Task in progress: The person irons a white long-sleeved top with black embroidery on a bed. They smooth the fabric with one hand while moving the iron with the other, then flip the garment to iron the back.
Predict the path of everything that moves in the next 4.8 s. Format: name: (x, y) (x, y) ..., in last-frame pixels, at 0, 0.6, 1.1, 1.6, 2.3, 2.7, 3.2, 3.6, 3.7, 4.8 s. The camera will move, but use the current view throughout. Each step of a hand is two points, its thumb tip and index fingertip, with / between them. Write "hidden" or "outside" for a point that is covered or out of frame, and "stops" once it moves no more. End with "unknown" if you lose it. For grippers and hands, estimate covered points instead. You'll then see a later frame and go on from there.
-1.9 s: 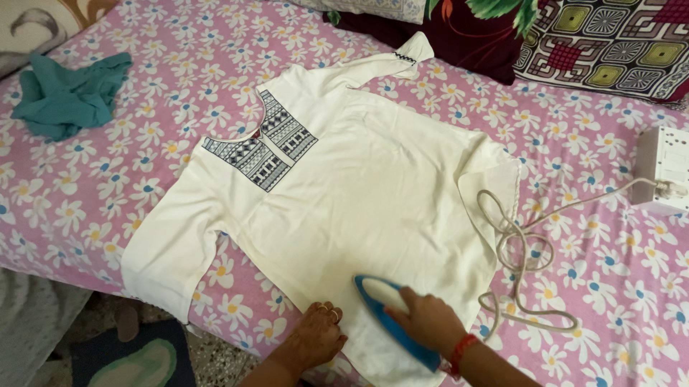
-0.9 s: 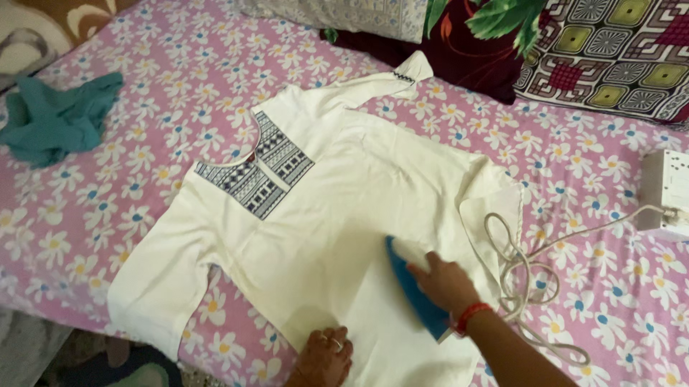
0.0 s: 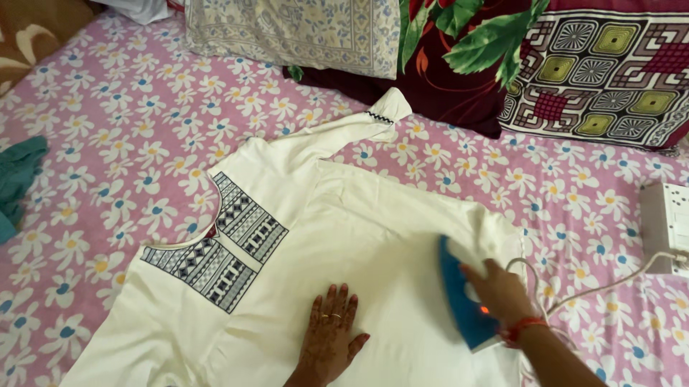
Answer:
blue and white electric iron: (472, 295) (458, 266) (434, 259) (369, 213) (373, 188) (448, 214) (390, 189) (404, 185) (425, 188) (470, 212)
left hand: (366, 334)/(352, 295) (369, 296)/(354, 261) (368, 270)/(343, 232) (366, 268)/(335, 231) (365, 266)/(342, 226) stops
right hand: (463, 266)/(483, 271) (448, 244)/(465, 245) (419, 245)/(433, 235) (351, 198)/(366, 193) (358, 168)/(376, 166) (431, 195)/(441, 188) (372, 169)/(386, 167) (386, 168)/(398, 162) (404, 170)/(419, 165) (453, 193)/(463, 189)

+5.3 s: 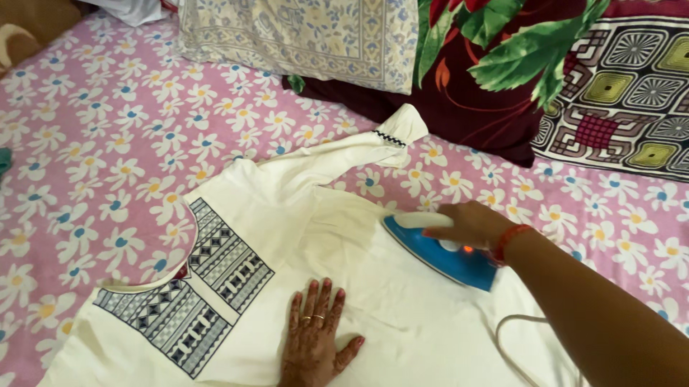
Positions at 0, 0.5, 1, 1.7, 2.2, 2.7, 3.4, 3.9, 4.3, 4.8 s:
blue and white electric iron: (442, 249) (537, 290) (523, 372) (535, 384) (535, 384) (535, 384) (527, 322) (557, 293) (546, 280) (503, 261)
left hand: (361, 336)/(338, 288) (359, 336)/(339, 290) (358, 338)/(341, 293) (462, 337)/(452, 291) (461, 335)/(451, 290) (461, 335)/(451, 291) (453, 330)/(450, 291) (456, 331)/(449, 291) (457, 334)/(449, 293) (462, 334)/(450, 291)
right hand: (425, 234)/(437, 230) (525, 268)/(536, 254) (517, 360)/(530, 343) (554, 271)/(557, 288) (548, 258)/(547, 263) (554, 280)/(567, 277) (530, 305)/(555, 302) (561, 282)/(570, 264) (547, 272)/(553, 254) (499, 251)/(510, 239)

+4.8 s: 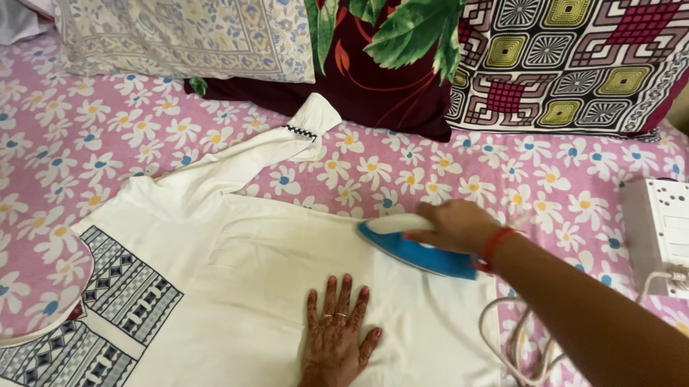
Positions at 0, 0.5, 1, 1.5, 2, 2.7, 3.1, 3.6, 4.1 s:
blue and white electric iron: (420, 246) (465, 264) (393, 248) (367, 244) (363, 246) (332, 339) (408, 298) outside outside
left hand: (379, 329)/(363, 287) (379, 332)/(364, 289) (377, 330)/(362, 287) (374, 327)/(359, 285) (365, 329)/(350, 294) (301, 383)/(245, 342) outside/(250, 353) outside outside
right hand: (407, 238)/(422, 223) (452, 256)/(462, 238) (378, 240)/(393, 222) (348, 235)/(364, 218) (342, 233)/(365, 221) (307, 344)/(337, 311) (383, 283)/(412, 268) outside outside

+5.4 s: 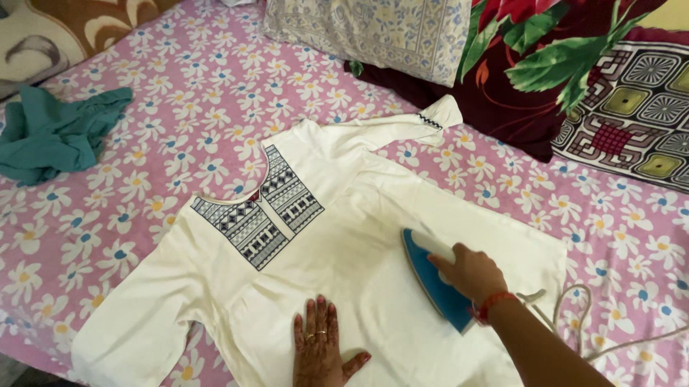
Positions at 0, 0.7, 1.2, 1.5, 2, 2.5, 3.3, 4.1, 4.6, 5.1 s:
blue and white electric iron: (439, 279) (377, 290) (390, 360) (403, 321) outside outside outside outside stops
left hand: (369, 353)/(328, 304) (354, 360)/(321, 321) (307, 376)/(281, 343) outside/(285, 355) outside/(275, 360) outside/(345, 377) outside outside outside (242, 370)/(247, 341)
right hand: (430, 258)/(455, 262) (363, 275)/(388, 270) (378, 347)/(408, 341) (388, 300)/(415, 303) outside outside outside outside outside (347, 369)/(352, 359)

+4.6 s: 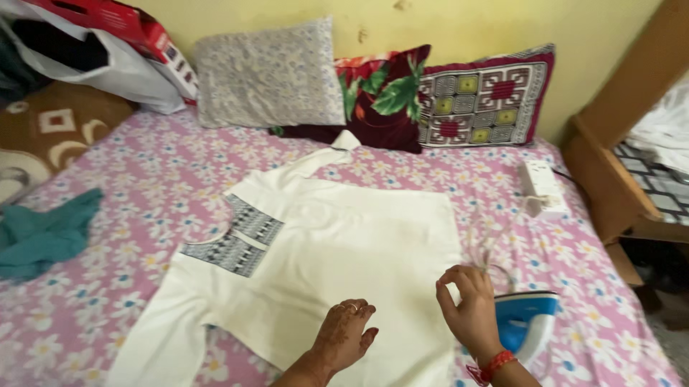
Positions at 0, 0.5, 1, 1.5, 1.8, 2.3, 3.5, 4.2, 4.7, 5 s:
white top with black embroidery: (328, 269) (328, 269) (328, 269) (328, 269) (328, 269) (336, 228) (295, 177) (326, 174) (328, 176) (332, 170)
left hand: (373, 330)/(371, 312) (260, 311)/(257, 293) (218, 289)/(208, 275) (194, 274)/(166, 252) (195, 273)/(170, 251) (189, 268)/(174, 255) outside outside (293, 41)/(315, 19) outside
right hand: (441, 285)/(444, 282) (325, 264)/(327, 259) (299, 250)/(302, 249) (255, 217)/(256, 212) (244, 196)/(232, 188) (254, 194)/(249, 190) outside outside/(355, 21) outside outside/(290, 1)

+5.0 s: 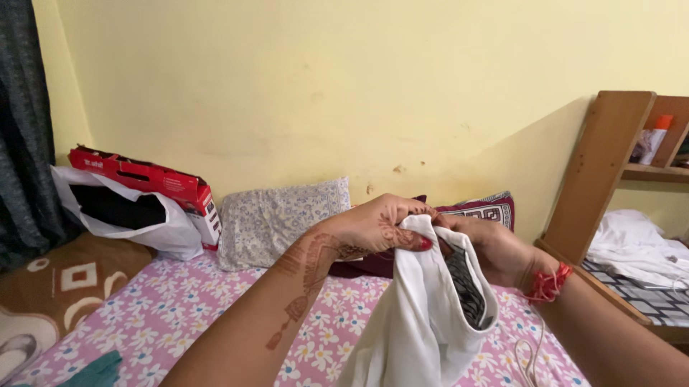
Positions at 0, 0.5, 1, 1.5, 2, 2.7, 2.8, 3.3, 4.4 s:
white top with black embroidery: (415, 339) (439, 322) (453, 299) (454, 318) (435, 312) (449, 338) (455, 336) (478, 351) (400, 385)
left hand: (432, 247)/(446, 233) (368, 208)/(374, 206) (356, 157)/(364, 153) (359, 202)/(357, 189) (324, 176)/(327, 172) (317, 142)/(324, 131) (316, 135)/(316, 128) (327, 150)/(311, 145) (296, 249)/(288, 248)
right hand: (443, 234)/(426, 233) (527, 185)/(521, 187) (601, 128)/(586, 144) (589, 247)/(601, 241) (596, 200)/(583, 207) outside outside outside (501, 264)/(506, 261)

